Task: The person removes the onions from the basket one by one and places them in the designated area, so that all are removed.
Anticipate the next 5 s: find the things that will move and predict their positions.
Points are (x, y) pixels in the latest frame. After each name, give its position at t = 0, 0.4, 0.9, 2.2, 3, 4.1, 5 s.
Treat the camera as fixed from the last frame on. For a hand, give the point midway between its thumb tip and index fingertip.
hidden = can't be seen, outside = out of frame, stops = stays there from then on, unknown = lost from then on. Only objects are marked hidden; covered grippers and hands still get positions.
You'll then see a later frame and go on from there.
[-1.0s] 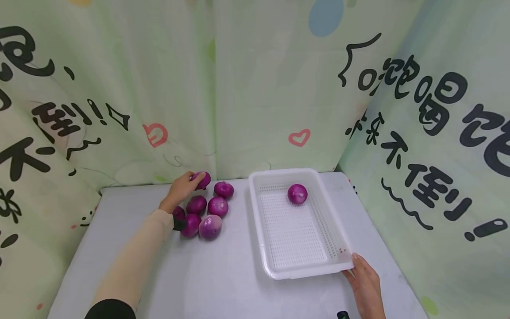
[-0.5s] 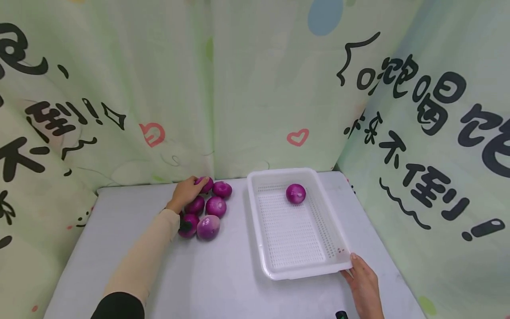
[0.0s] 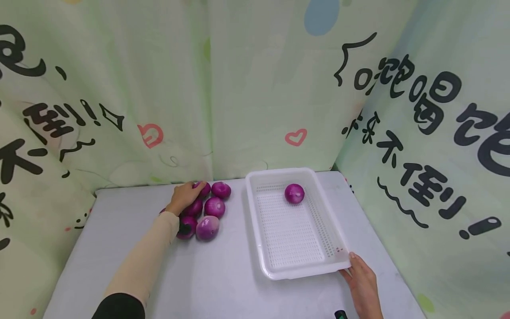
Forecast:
left hand: (208, 183) (208, 186) (205, 184) (238, 176) (285, 183) (297, 191) (300, 198)

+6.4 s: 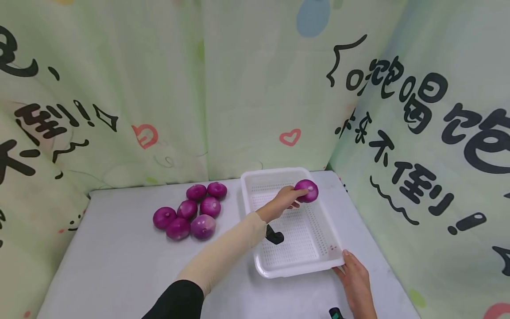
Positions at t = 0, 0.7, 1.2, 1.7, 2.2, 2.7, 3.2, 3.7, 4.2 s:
purple onion: (306, 191) (300, 187) (255, 185) (210, 182) (178, 181) (172, 187) (173, 195) stops
left hand: (311, 192) (303, 189) (259, 185) (213, 178) (183, 179) (178, 187) (181, 191) (176, 195) (174, 188)

